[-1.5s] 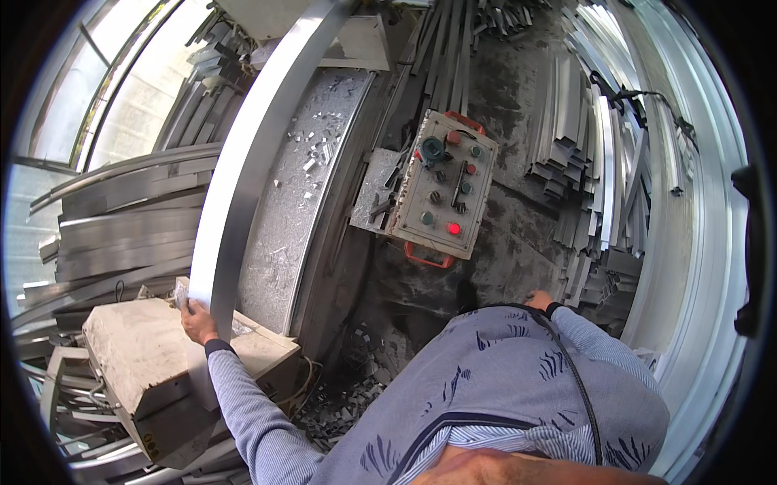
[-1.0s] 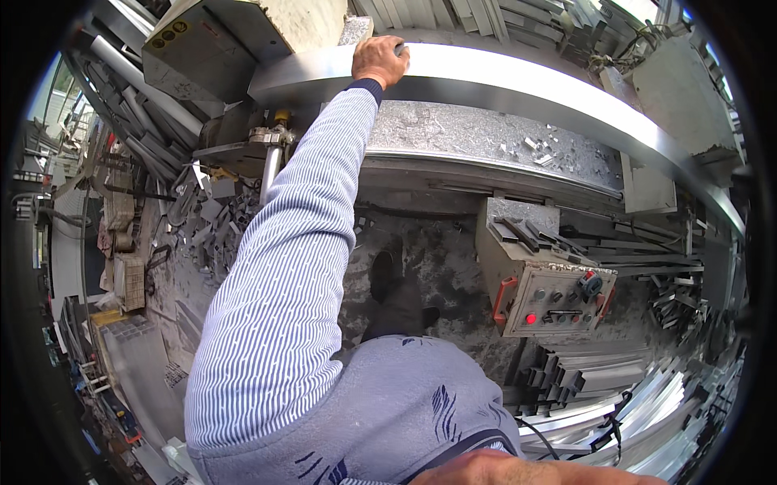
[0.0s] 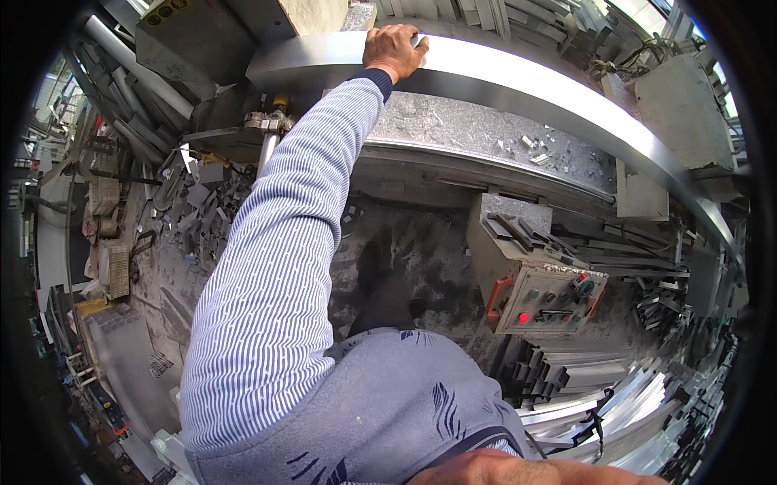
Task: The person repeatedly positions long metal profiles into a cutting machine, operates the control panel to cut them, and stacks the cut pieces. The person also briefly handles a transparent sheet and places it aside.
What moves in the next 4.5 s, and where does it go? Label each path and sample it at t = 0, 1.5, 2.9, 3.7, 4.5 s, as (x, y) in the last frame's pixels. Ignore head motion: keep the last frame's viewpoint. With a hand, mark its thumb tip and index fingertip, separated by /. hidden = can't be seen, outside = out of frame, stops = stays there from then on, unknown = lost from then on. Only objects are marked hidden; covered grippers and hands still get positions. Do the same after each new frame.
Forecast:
long rectangular aluminium tube: (534, 91) (602, 120) (619, 74) stops
left hand: (427, 42)/(414, 35) (408, 34)/(397, 28) (614, 258)/(614, 253) (669, 317)/(671, 315) (660, 301)/(656, 296)
right hand: (468, 374)/(469, 372) (435, 368)/(439, 368) (511, 417)/(509, 415) (545, 407)/(541, 406) (615, 398)/(610, 399)

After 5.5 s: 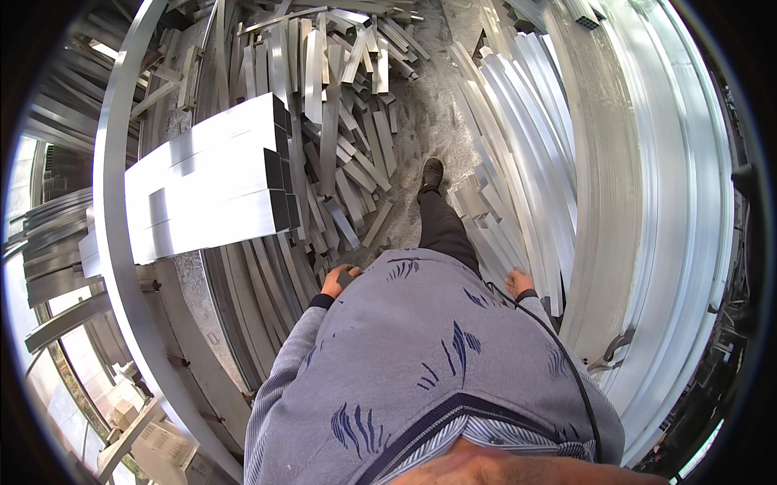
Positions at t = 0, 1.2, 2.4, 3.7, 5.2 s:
left hand: (357, 269)/(353, 265) (395, 72)/(392, 87) (203, 60)/(213, 63) (157, 64)/(154, 68) (157, 70)/(157, 67)
right hand: (509, 273)/(510, 265) (533, 96)/(532, 98) (463, 19)/(463, 23) (175, 71)/(166, 77) (178, 70)/(173, 75)

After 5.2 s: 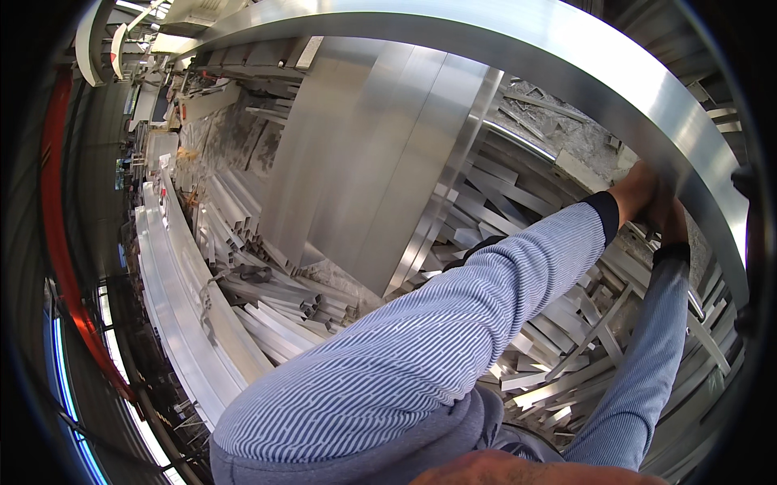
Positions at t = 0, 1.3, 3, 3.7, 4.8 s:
left hand: (662, 170)/(670, 175) (661, 165)/(672, 170) (603, 147)/(608, 156) (606, 184)/(610, 192) (433, 349)/(434, 330)
right hand: (646, 191)/(651, 175) (664, 175)/(661, 166) (659, 171)/(652, 159) (660, 175)/(651, 171) (435, 455)/(437, 454)

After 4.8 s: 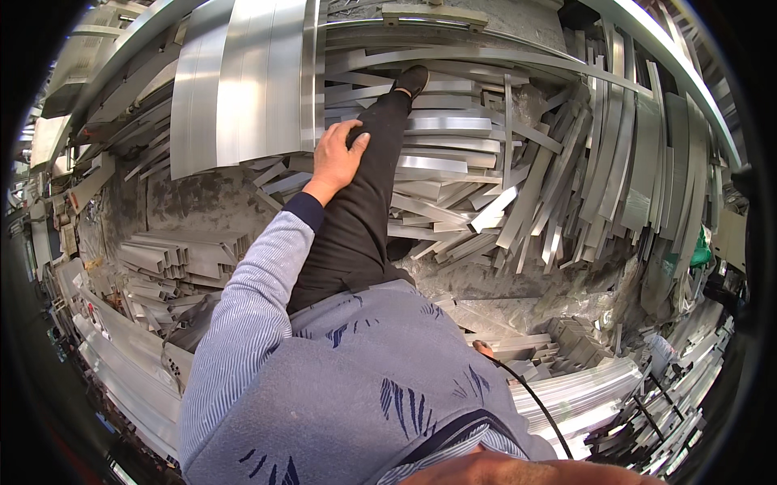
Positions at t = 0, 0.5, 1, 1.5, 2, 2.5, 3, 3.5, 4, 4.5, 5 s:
left hand: (366, 136)/(357, 126) (308, 270)/(317, 272) (293, 301)/(302, 298) (274, 311)/(283, 305) (232, 289)/(245, 286) (198, 310)/(206, 307) (224, 279)/(231, 280) (134, 260)/(142, 259) (152, 256)/(154, 260) (123, 264)/(127, 263) (113, 264)/(116, 264)
right hand: (474, 342)/(475, 341) (490, 385)/(493, 382) (567, 350)/(569, 344) (495, 335)/(496, 331) (284, 136)/(281, 115) (216, 102)/(222, 81) (181, 103)/(185, 93) (132, 161)/(136, 158) (125, 169)/(130, 164) (101, 186)/(105, 183) (63, 204)/(63, 203)

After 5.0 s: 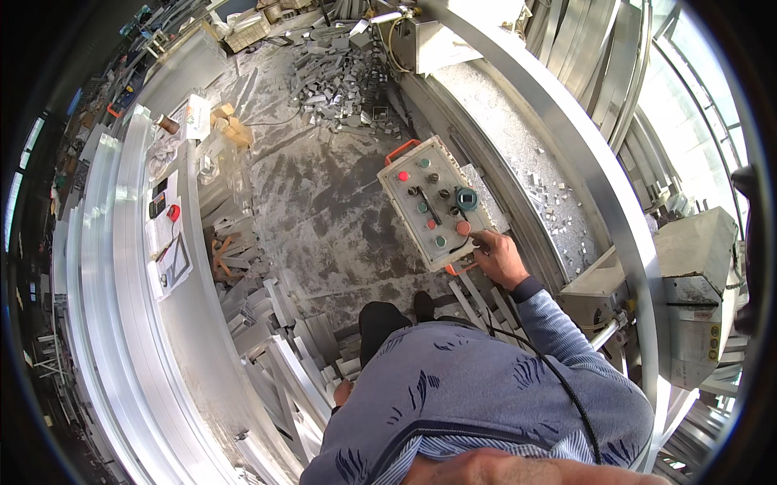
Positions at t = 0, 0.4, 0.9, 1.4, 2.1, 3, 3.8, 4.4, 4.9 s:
long rectangular aluminium tube: (601, 170) (601, 170) (601, 170) (601, 170) (488, 42) stops
left hand: (349, 376)/(349, 378) (298, 277)/(301, 281) (253, 236)/(256, 239) (274, 153)/(274, 157) (413, 4)/(413, 1) (422, 11)/(422, 12) stops
right hand: (481, 251)/(474, 236) (439, 186)/(438, 174) (414, 124)/(416, 118) (459, 45)/(464, 34) (494, 57)/(503, 32) stops

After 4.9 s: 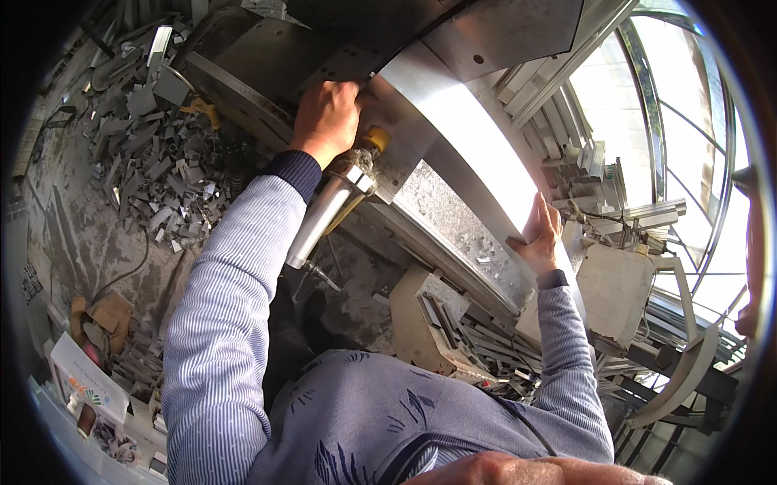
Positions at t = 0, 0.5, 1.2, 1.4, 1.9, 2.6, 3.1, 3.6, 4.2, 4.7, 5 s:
long rectangular aluminium tube: (500, 172) (500, 174) (494, 167) (484, 163) (514, 222) (527, 221) (532, 239) (542, 239) (554, 259) (561, 275) (557, 271)
left hand: (358, 99)/(356, 94) (360, 98)/(354, 95) (531, 245)/(546, 213) (524, 241)/(554, 202) (490, 209)/(530, 180) (488, 185)/(526, 160) (485, 188)/(525, 163) (482, 172)/(524, 152) (529, 236)/(562, 223) stops
right hand: (513, 242)/(542, 192) (511, 242)/(541, 194) (507, 238)/(532, 201) (505, 234)/(539, 198) (468, 278)/(496, 265) (434, 401)/(441, 402) (432, 395)/(437, 401) (435, 399)/(438, 397) (442, 397)/(458, 395) stops

